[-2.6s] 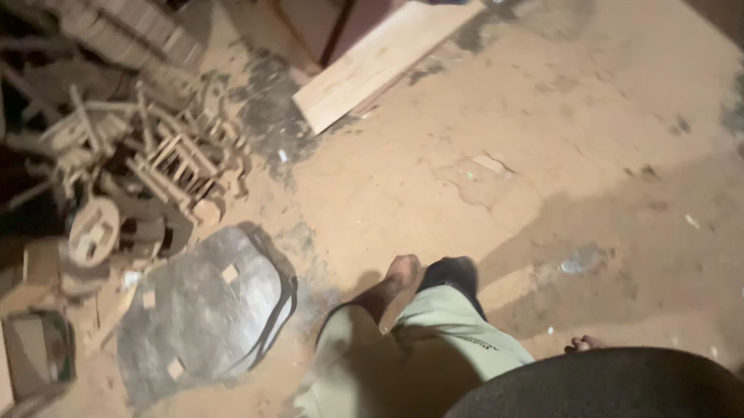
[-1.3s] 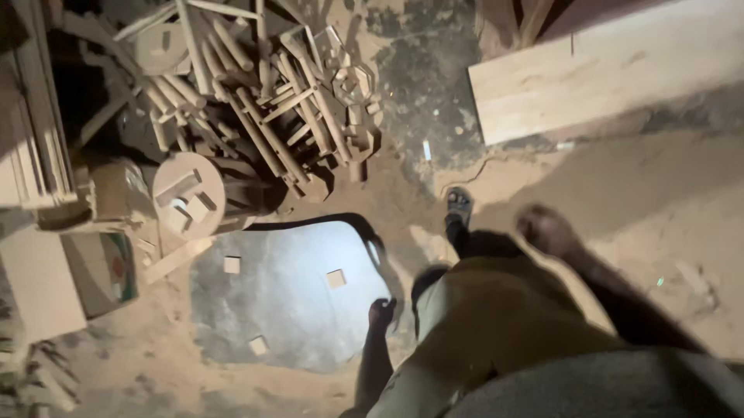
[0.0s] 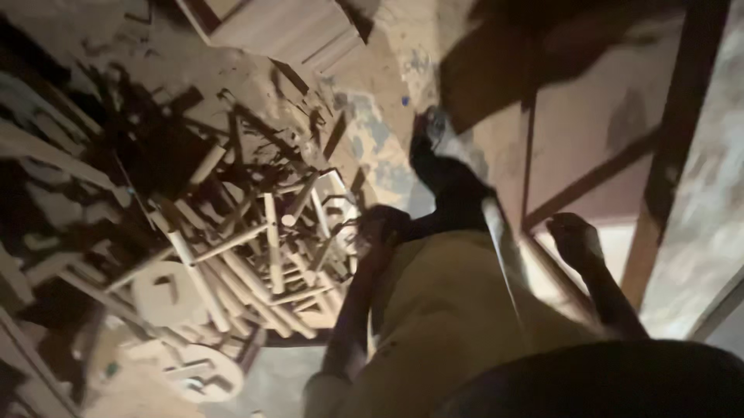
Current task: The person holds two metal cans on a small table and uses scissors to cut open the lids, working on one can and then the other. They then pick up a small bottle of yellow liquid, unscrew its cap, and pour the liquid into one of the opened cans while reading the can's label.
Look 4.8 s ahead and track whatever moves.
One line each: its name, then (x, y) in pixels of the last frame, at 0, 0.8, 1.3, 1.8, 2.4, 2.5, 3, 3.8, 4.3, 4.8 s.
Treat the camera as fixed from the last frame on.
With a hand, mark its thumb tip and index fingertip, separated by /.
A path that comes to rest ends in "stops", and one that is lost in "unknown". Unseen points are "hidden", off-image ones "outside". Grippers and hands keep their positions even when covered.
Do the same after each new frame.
small bottle of yellow liquid: hidden hidden (555, 90) (479, 321) outside outside outside outside outside outside
green nozzle bottle cap: hidden hidden (582, 88) (496, 321) outside outside outside outside outside outside
left hand: (413, 220)/(400, 207) (423, 6)/outside (584, 72)/(608, 70) (498, 353)/(494, 350) outside outside outside outside outside outside

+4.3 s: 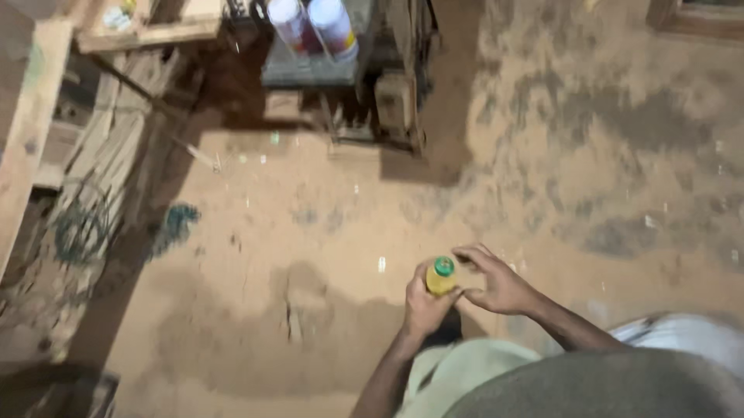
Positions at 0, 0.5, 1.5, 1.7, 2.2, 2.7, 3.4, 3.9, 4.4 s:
small bottle of yellow liquid: (441, 279) (406, 142) (382, 10) (366, 12) (323, 54) (323, 47) (170, 27) outside outside
green nozzle bottle cap: (444, 266) (421, 120) outside outside outside outside outside stops
left hand: (464, 284)/(442, 255) (408, 159)/(394, 135) (395, 29)/(372, 15) (371, 27)/(347, 8) (339, 49)/(310, 45) (335, 41)/(309, 33) (208, 36)/(159, 19) outside outside
right hand: (461, 291)/(449, 248) (418, 132)/(417, 122) outside outside outside (349, 4)/outside outside unknown

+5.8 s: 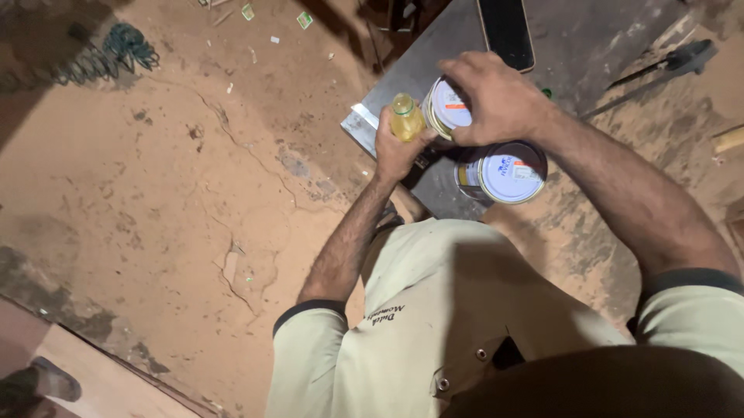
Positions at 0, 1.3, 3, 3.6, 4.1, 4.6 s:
small bottle of yellow liquid: (406, 120) (406, 130) (636, 165) outside outside (697, 201)
metal can with orange and white label: (450, 113) (450, 113) outside outside hidden hidden
round metal can lid: (459, 102) (530, 125) stops
left hand: (449, 119)/(417, 85) (444, 132)/(419, 92) (646, 215)/(648, 135) outside outside (728, 241)/(686, 175)
right hand: (455, 131)/(443, 59) (537, 111)/(553, 69) outside unknown

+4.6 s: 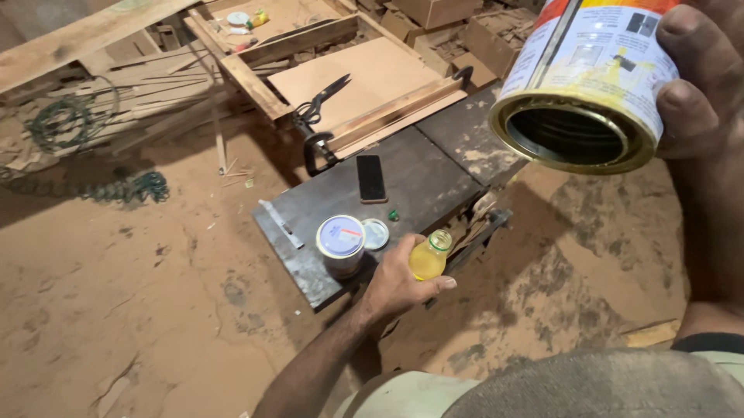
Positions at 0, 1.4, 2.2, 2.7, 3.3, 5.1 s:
small bottle of yellow liquid: (430, 257) (264, 310) (263, 310) (252, 329) (320, 283) (276, 258)
metal can with orange and white label: (593, 79) (226, 224) (264, 126) (202, 221) (371, 159) hidden
left hand: (451, 284)/(426, 242) (298, 311)/(245, 298) (305, 311)/(243, 296) (292, 333)/(258, 304) (348, 300)/(321, 266) (313, 274)/(271, 238)
right hand: (584, 86)/(664, 94) (256, 204)/(300, 265) (325, 158)/(397, 224) (265, 205)/(316, 283) (389, 199)/(420, 267) unknown

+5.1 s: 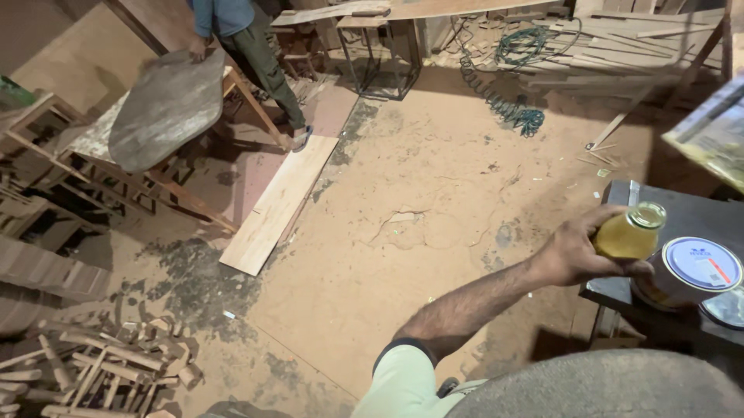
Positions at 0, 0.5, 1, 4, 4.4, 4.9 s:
small bottle of yellow liquid: (628, 233) (604, 229) (603, 237) (553, 200) (570, 205) (583, 209)
metal can with orange and white label: hidden hidden (703, 133) hidden (673, 77) (703, 85)
left hand: (651, 276)/(641, 216) (624, 268)/(612, 211) (618, 274)/(611, 221) (580, 232)/(552, 177) (595, 238)/(565, 179) (612, 244)/(582, 180)

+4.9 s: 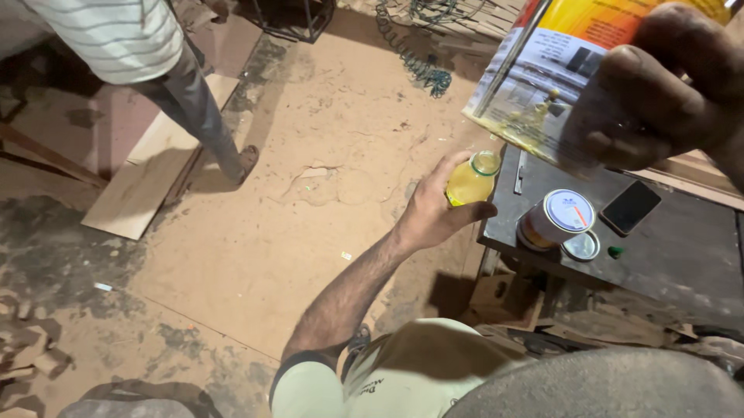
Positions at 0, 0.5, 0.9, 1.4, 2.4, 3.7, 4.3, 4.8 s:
small bottle of yellow liquid: (472, 180) (471, 181) (457, 182) (450, 176) (436, 162) (442, 164) (446, 169) (449, 178)
metal can with orange and white label: (575, 75) (564, 73) (536, 75) (521, 65) (482, 41) (486, 43) (491, 55) (497, 69)
left hand: (493, 213)/(473, 153) (494, 215)/(475, 154) (480, 208)/(459, 153) (476, 196)/(454, 141) (463, 178)/(437, 132) (470, 177)/(440, 137) (474, 183)/(444, 143) (478, 191)/(448, 150)
right hand: (549, 123)/(548, 150) (552, 123)/(551, 151) (548, 136)/(540, 121) (521, 111)/(513, 130) (497, 68)/(472, 116) (513, 56)/(475, 117) (494, 70)/(485, 128) (518, 109)/(496, 131)

